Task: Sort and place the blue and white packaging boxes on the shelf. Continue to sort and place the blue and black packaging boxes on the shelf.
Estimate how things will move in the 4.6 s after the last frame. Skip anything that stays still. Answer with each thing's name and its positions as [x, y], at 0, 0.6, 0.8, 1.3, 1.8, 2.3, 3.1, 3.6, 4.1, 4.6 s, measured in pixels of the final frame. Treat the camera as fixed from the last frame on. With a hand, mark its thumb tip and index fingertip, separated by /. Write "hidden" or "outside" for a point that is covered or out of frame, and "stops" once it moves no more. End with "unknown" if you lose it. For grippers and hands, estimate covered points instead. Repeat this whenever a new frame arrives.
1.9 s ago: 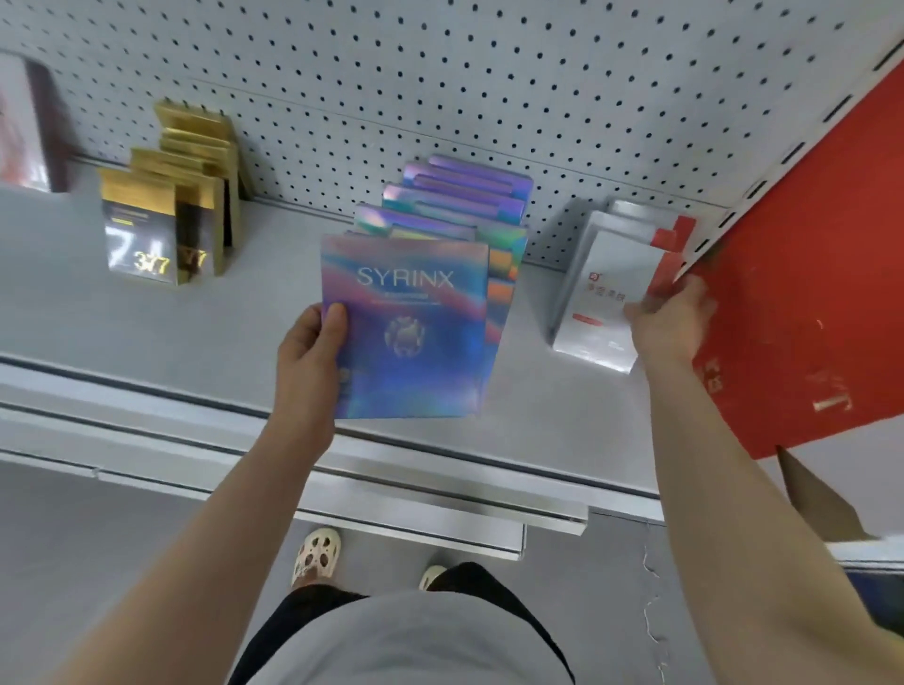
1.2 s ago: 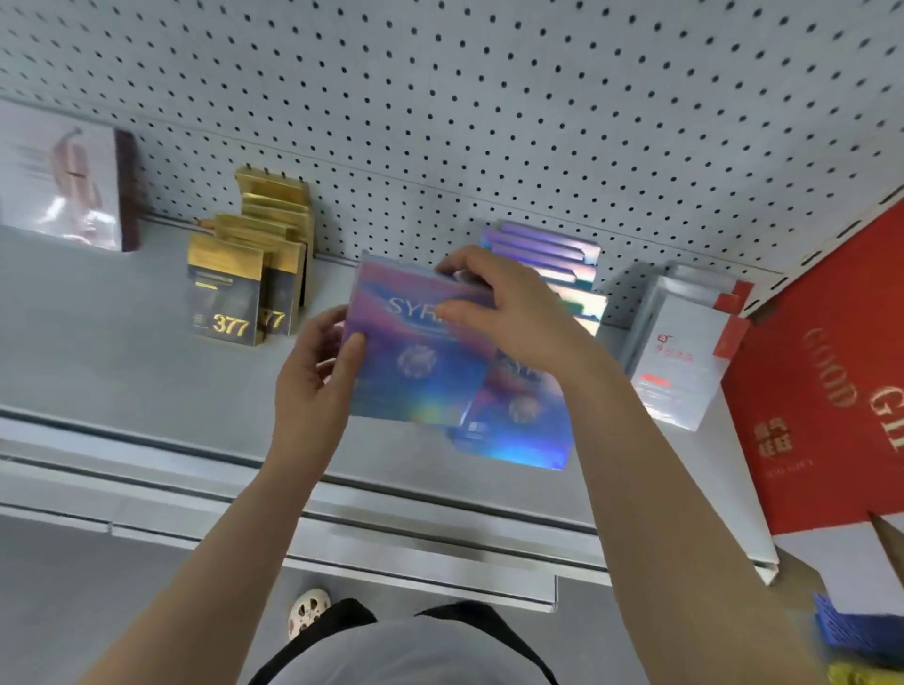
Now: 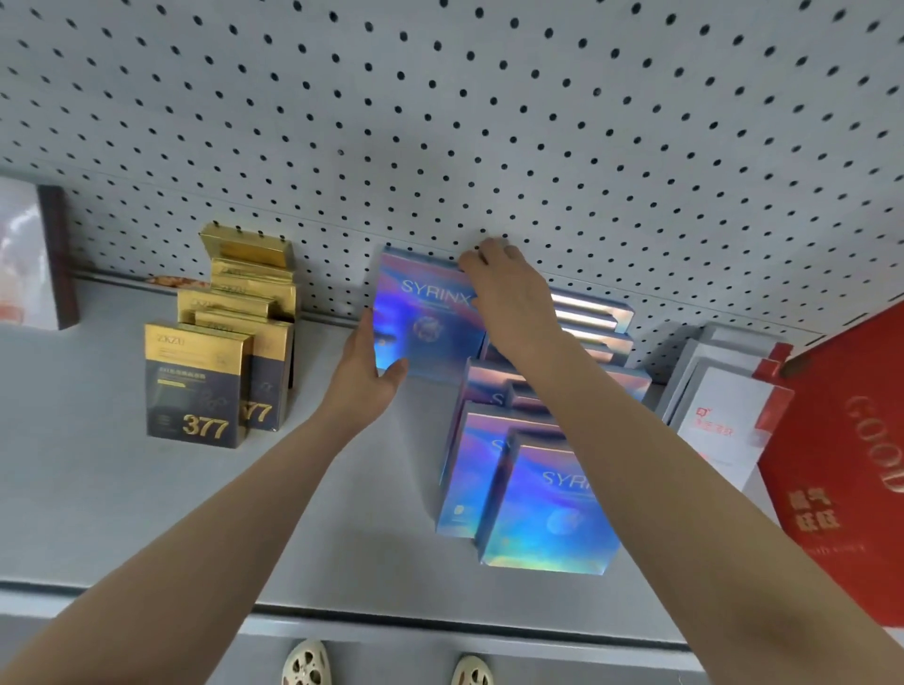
left hand: [402, 362]/[373, 310] [292, 522]/[300, 492] outside/[160, 684] outside outside outside outside outside outside outside
right hand: [493, 305]/[473, 269] [400, 453]/[387, 420] [328, 586]/[313, 550] outside outside outside outside outside outside outside

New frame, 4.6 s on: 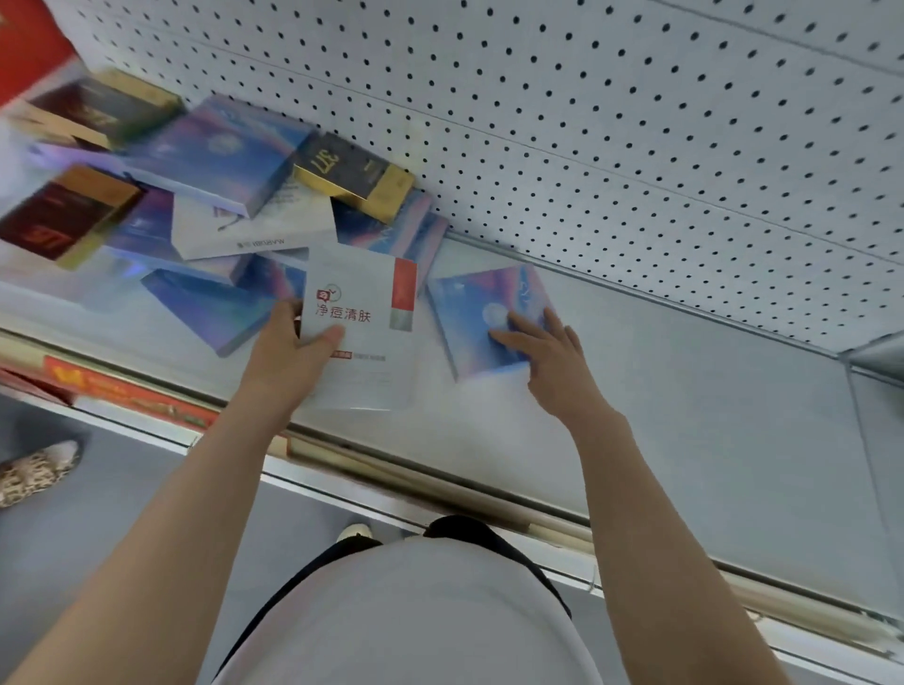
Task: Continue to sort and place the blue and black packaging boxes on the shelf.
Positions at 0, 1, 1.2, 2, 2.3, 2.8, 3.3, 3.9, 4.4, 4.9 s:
white box with red corner: [357, 328] [368, 350] [362, 359] [671, 471] [879, 613] outside outside outside outside outside
blue holographic SYRINX box: [492, 319] [472, 357] [467, 353] [869, 619] outside outside outside outside outside outside
left hand: [339, 325]/[319, 306] [344, 342]/[329, 334] [336, 348]/[323, 344] [670, 456]/[677, 471] outside outside outside outside outside outside
right hand: [537, 363]/[497, 334] [462, 361]/[527, 352] [494, 339]/[524, 346] outside outside outside outside outside outside outside

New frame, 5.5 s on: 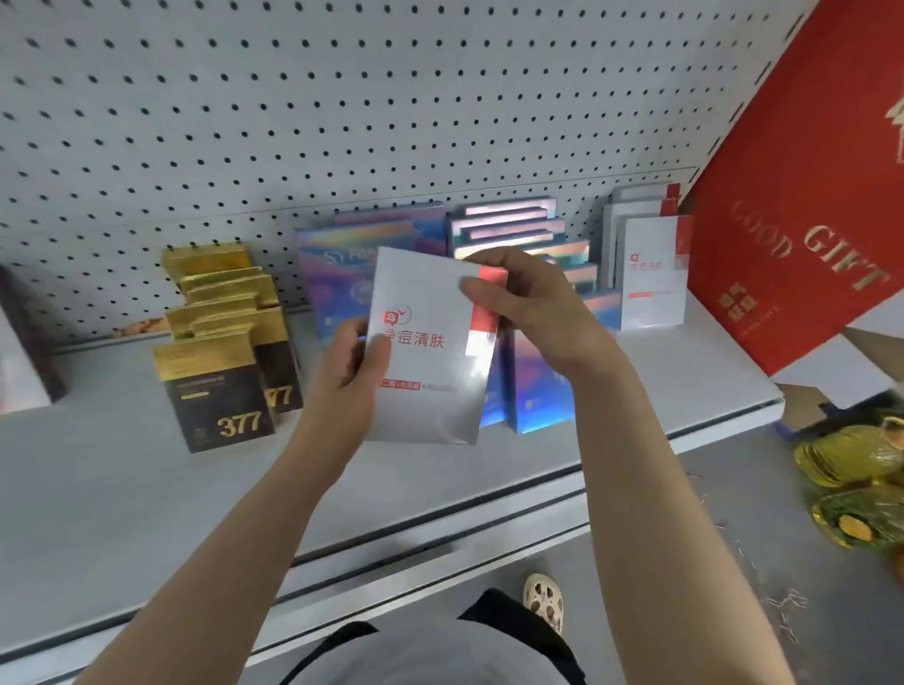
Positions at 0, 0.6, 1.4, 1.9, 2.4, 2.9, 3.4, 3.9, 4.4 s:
white box with red corner: [431, 347] [702, 298] [655, 283] stops
left hand: [380, 336]/[390, 324] [682, 345]/[651, 308] [650, 315]/[626, 286] [665, 367]/[662, 339] outside outside outside unknown
right hand: [467, 288]/[465, 277] [724, 260]/[720, 248] [669, 267]/[669, 227] [691, 307]/[678, 289] [385, 615]/[365, 598] outside outside outside outside

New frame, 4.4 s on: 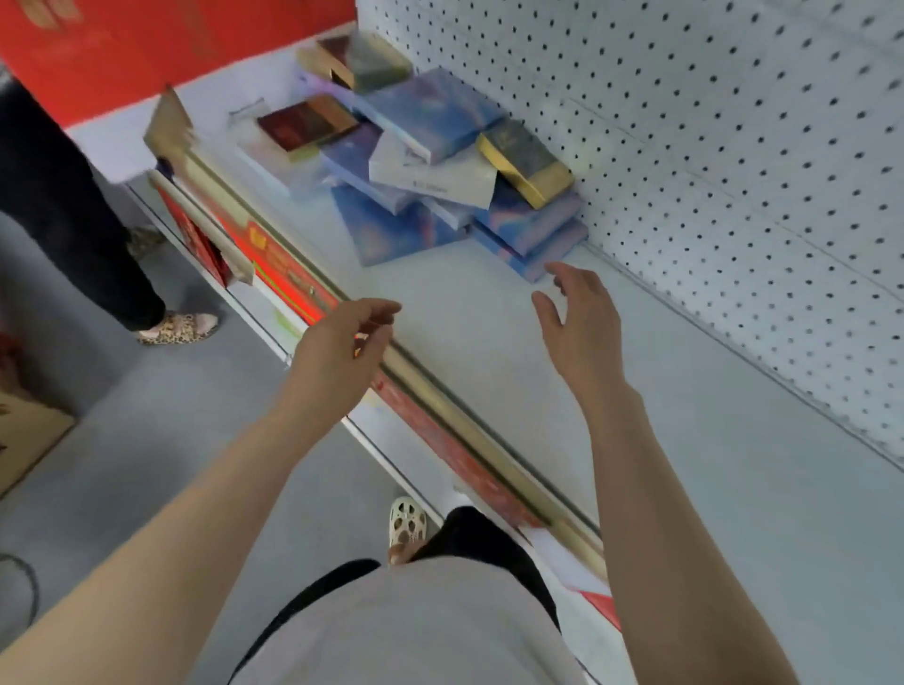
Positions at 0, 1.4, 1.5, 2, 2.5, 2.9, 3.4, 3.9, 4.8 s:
blue holographic SYRINX box: [432, 110] [423, 160] [424, 163] [437, 191] [595, 413] outside outside outside outside
black and gold 377 box: [524, 161] [522, 179] [521, 193] [511, 276] [672, 605] outside outside outside outside
left hand: [381, 331]/[398, 310] [407, 164]/[388, 119] [407, 162]/[382, 112] [400, 166]/[402, 164] [561, 375]/[569, 365] outside outside outside outside
right hand: [541, 294]/[552, 268] [550, 216]/[547, 200] [541, 219]/[554, 218] [546, 289]/[554, 295] [735, 657]/[745, 666] outside outside outside outside

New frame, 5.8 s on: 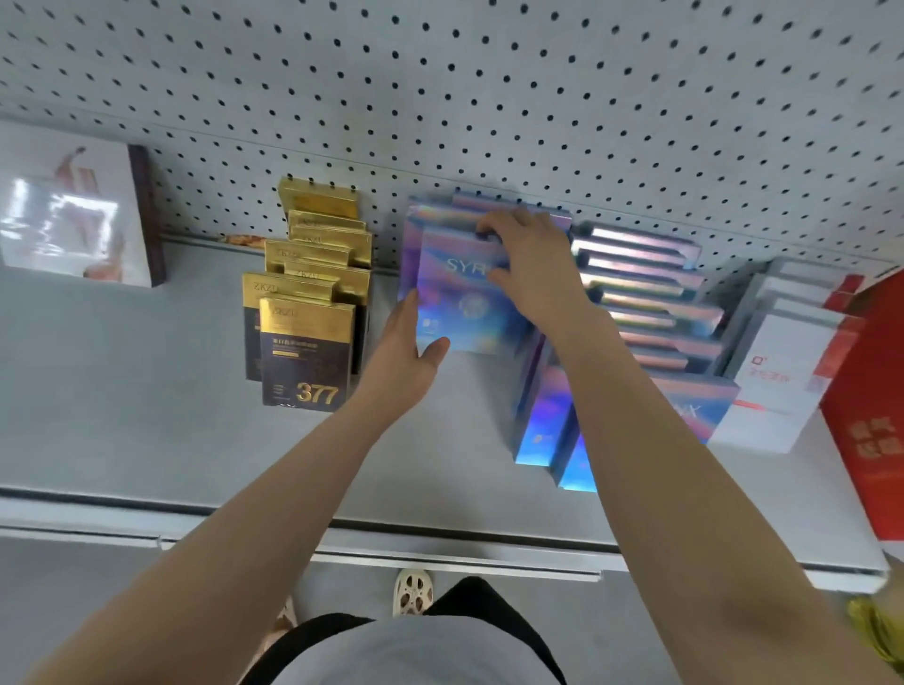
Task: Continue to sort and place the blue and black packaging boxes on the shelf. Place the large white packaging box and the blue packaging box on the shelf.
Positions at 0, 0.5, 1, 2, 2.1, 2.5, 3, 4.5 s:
blue holographic SYRINX box: [470, 294] [470, 287] [483, 280] stops
left hand: [443, 340]/[417, 291] [413, 321]/[408, 281] [8, 497]/[17, 460] outside outside outside outside outside
right hand: [498, 275]/[487, 237] [498, 254]/[488, 218] [193, 402]/[185, 368] outside outside outside outside outside

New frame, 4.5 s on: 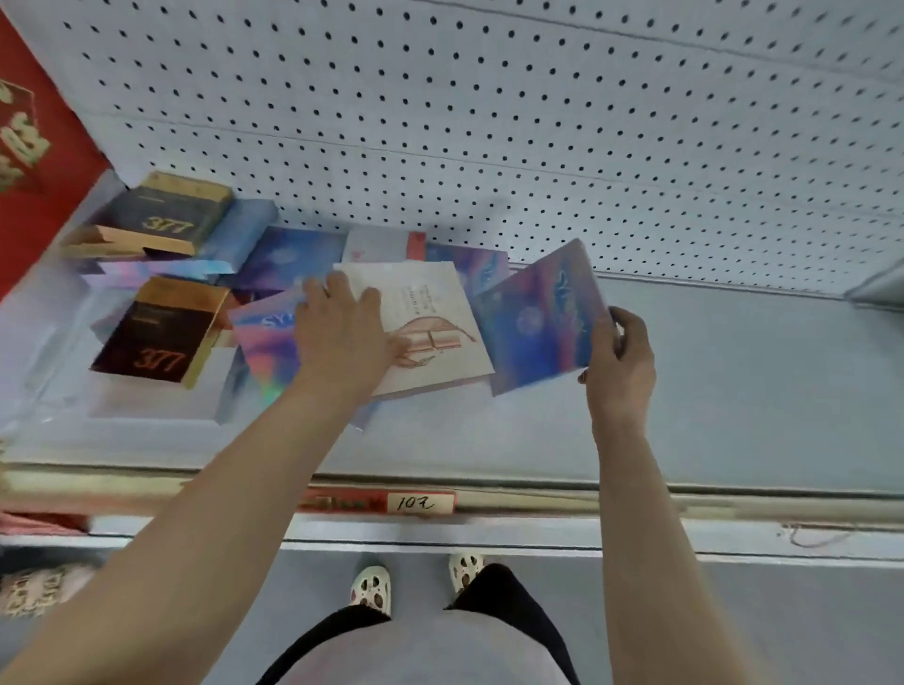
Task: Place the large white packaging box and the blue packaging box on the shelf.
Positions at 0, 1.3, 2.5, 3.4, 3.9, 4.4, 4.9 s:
large white cosmetics box: [414, 326] [594, 374] outside outside outside [899, 342] [899, 342]
blue holographic SYRINX box: [538, 319] [804, 524] outside outside outside outside outside
left hand: [410, 337]/[365, 295] [569, 345]/[556, 357] outside outside outside outside outside
right hand: [607, 320]/[604, 314] outside/[903, 559] outside outside outside outside outside

